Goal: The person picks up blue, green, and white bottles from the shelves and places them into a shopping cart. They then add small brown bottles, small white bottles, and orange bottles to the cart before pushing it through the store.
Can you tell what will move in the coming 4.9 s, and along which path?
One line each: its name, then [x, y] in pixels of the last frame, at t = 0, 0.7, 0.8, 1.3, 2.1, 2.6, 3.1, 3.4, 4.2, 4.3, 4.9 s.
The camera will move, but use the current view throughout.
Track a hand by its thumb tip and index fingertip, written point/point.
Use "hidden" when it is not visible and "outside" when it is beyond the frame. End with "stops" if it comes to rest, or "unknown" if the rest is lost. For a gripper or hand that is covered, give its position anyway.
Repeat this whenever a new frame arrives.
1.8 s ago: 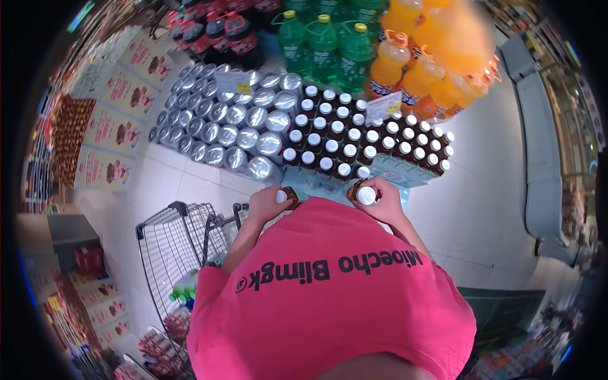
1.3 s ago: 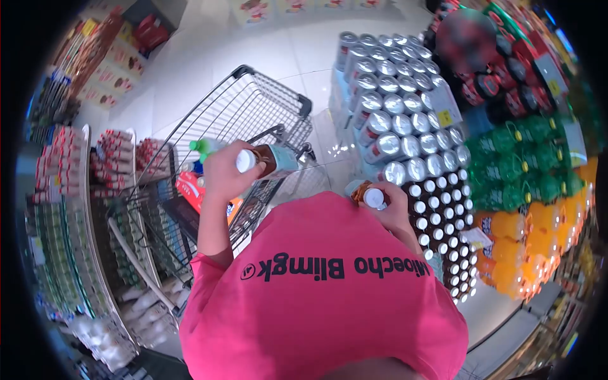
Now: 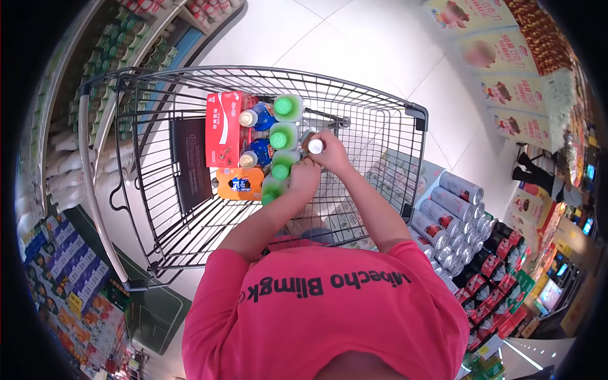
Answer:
brown tea bottle with white cap: [342, 326] [342, 326] [342, 326] [342, 326] [342, 326] [342, 326] [342, 326] [346, 325] [361, 336] [360, 331] [352, 146]
brown tea bottle with white cap: [336, 334] [336, 334] [336, 334] [336, 334] [336, 334] [336, 334] [336, 335] [332, 340] [358, 348] [365, 347] [444, 273]
left hand: [312, 172]/[312, 166] [311, 169]/[309, 161] [312, 169]/[310, 158] [298, 222]/[296, 210] [370, 286]/[389, 280] [346, 324]/[357, 325] [344, 334]/[350, 338] [341, 327]/[344, 327] [359, 339]/[360, 330] [359, 334]/[361, 326] [361, 159]/[350, 130]
right hand: [312, 154]/[314, 140] [315, 155]/[317, 135] [324, 160]/[328, 144] [333, 249]/[332, 240] [337, 320]/[339, 313] [335, 341]/[347, 346] [330, 330]/[337, 331] [324, 336]/[329, 335] [350, 338]/[360, 333] [357, 334]/[368, 330] [433, 248]/[448, 239]

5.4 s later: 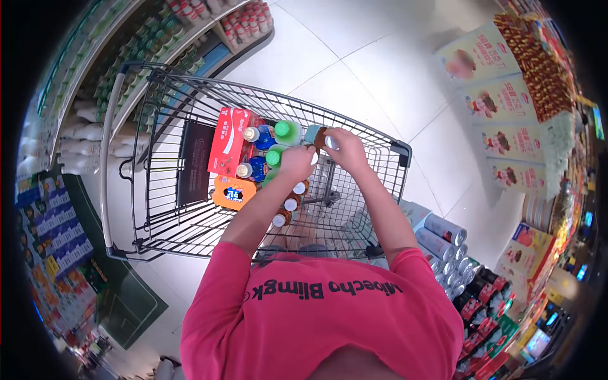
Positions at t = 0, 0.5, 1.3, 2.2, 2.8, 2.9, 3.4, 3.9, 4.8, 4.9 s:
wire shopping cart: [271, 176] [271, 176] [271, 176] [257, 176] [267, 163] [267, 156] [250, 112] [235, 71] [254, 38] [251, 36]
brown tea bottle with white cap: [311, 158] [303, 151] [263, 28] stops
brown tea bottle with white cap: [321, 137] [312, 140] [254, 22] stops
left hand: [314, 164]/[310, 154] [307, 159]/[306, 151] [202, 218]/[196, 204] [110, 210]/[108, 224] [120, 219]/[121, 236] [119, 216]/[120, 234] [107, 188]/[108, 209] [100, 164]/[102, 184] [207, 124]/[188, 141] [224, 117]/[212, 135]
right hand: [326, 147]/[327, 134] [308, 143]/[308, 132] [325, 173]/[328, 152] [324, 252]/[329, 252] [348, 218]/[353, 220] [350, 210]/[355, 212] [344, 147]/[350, 149] [327, 92]/[333, 94] [347, 25]/[348, 31] [347, 23]/[348, 30]

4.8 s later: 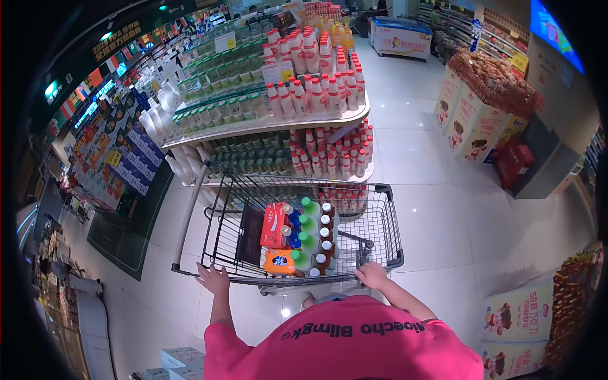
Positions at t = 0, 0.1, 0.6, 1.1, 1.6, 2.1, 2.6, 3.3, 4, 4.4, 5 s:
wire shopping cart: [296, 236] [296, 232] [303, 228] [319, 221] [330, 218] [325, 221] [335, 216] [334, 216] [315, 231] stops
left hand: [224, 268]/[211, 265] [234, 274]/[223, 275] [242, 276]/[234, 276] [289, 263]/[276, 259] [394, 250]/[382, 253] [395, 250]/[383, 252] [410, 215]/[395, 224] [402, 215]/[396, 225] [352, 239]/[350, 244] [348, 238]/[348, 243] [367, 221]/[365, 226]
right hand: [356, 271]/[361, 273] [359, 269]/[364, 271] [371, 259]/[373, 261] [392, 236]/[391, 234] [415, 231]/[406, 225] [411, 219]/[401, 217] [407, 193]/[394, 193] [391, 202]/[390, 201] stops

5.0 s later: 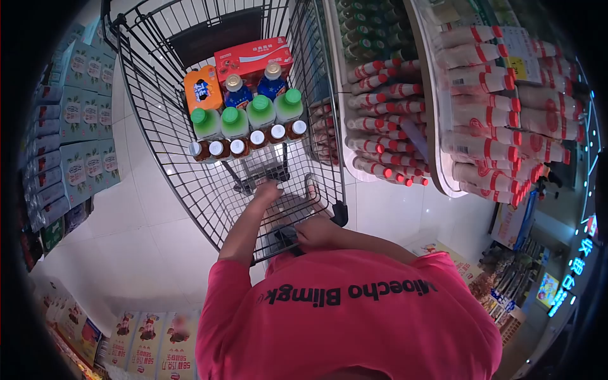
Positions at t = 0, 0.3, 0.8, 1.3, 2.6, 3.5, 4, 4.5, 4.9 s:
small clear bottle with red cap: hidden hidden hidden hidden [406, 204] [288, 161] [285, 149] [281, 153] [281, 153]
small clear bottle with red cap: hidden hidden hidden hidden [415, 216] [297, 158] [300, 148] [304, 152] [304, 152]
left hand: [284, 191]/[278, 186] [310, 188]/[301, 180] [343, 177]/[330, 177] [359, 186]/[353, 165] [412, 205]/[398, 197] [289, 163]/[286, 157] [288, 157]/[279, 143] [292, 195]/[279, 182] [329, 229]/[319, 224]
right hand: [299, 235]/[305, 233] [299, 236]/[302, 232] [394, 195]/[393, 189] [387, 167]/[385, 163] [418, 226]/[422, 218] [301, 163]/[302, 157] [303, 149]/[300, 143] [351, 231]/[348, 225] [402, 215]/[402, 209]

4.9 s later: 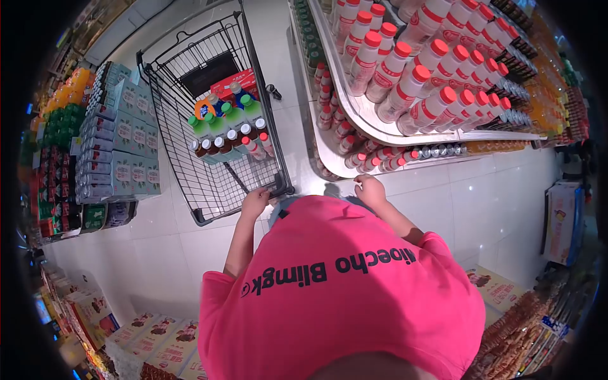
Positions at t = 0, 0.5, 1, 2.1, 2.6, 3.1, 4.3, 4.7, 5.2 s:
small clear bottle with red cap: hidden [357, 160] [357, 160] [356, 173] [228, 160] [215, 158] [228, 157] stops
small clear bottle with red cap: hidden hidden [370, 173] [394, 229] [316, 154] [222, 147] [239, 149] stops
left hand: [270, 193]/[266, 192] [274, 197]/[269, 190] [297, 180]/[299, 170] [362, 172]/[356, 164] [225, 173]/[211, 163] [217, 158]/[211, 156] [233, 173]/[226, 173] [266, 153]/[264, 149] [327, 165]/[327, 151]
right hand: [357, 186]/[357, 181] [370, 167]/[371, 156] [375, 173]/[379, 170] [389, 230]/[390, 225] [326, 161]/[326, 151] [214, 150]/[214, 145] [253, 165]/[248, 162] [356, 180]/[352, 175] [391, 166]/[393, 155]

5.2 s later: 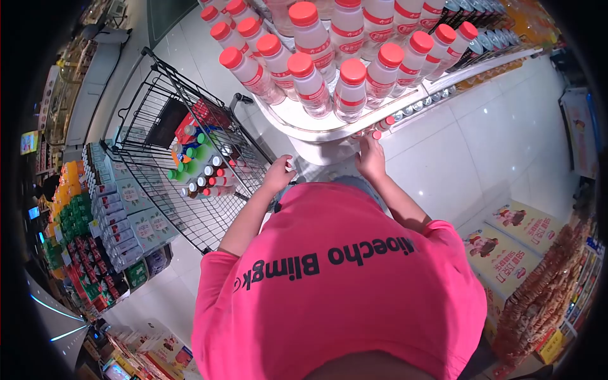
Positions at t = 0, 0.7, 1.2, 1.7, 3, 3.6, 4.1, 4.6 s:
wire shopping cart: [185, 157] [185, 157] [185, 157] [185, 157] [185, 157] [185, 157] [187, 173] [185, 178]
small clear bottle with red cap: hidden hidden [272, 172] [186, 229] [204, 204] stops
small clear bottle with red cap: [371, 137] [350, 154] [337, 177] [195, 203] [210, 194] stops
left hand: [294, 173]/[290, 158] [326, 132]/[323, 124] [254, 178]/[250, 171] [177, 235]/[174, 233] [204, 201]/[197, 200] [201, 224]/[198, 212] [206, 246]/[196, 244] [210, 250]/[204, 248]
right hand: [360, 152]/[359, 138] [352, 160]/[344, 151] [328, 185]/[329, 175] [189, 213]/[184, 203] [201, 205]/[195, 199] [243, 218]/[244, 215] [245, 220]/[248, 217] [247, 222]/[248, 218]

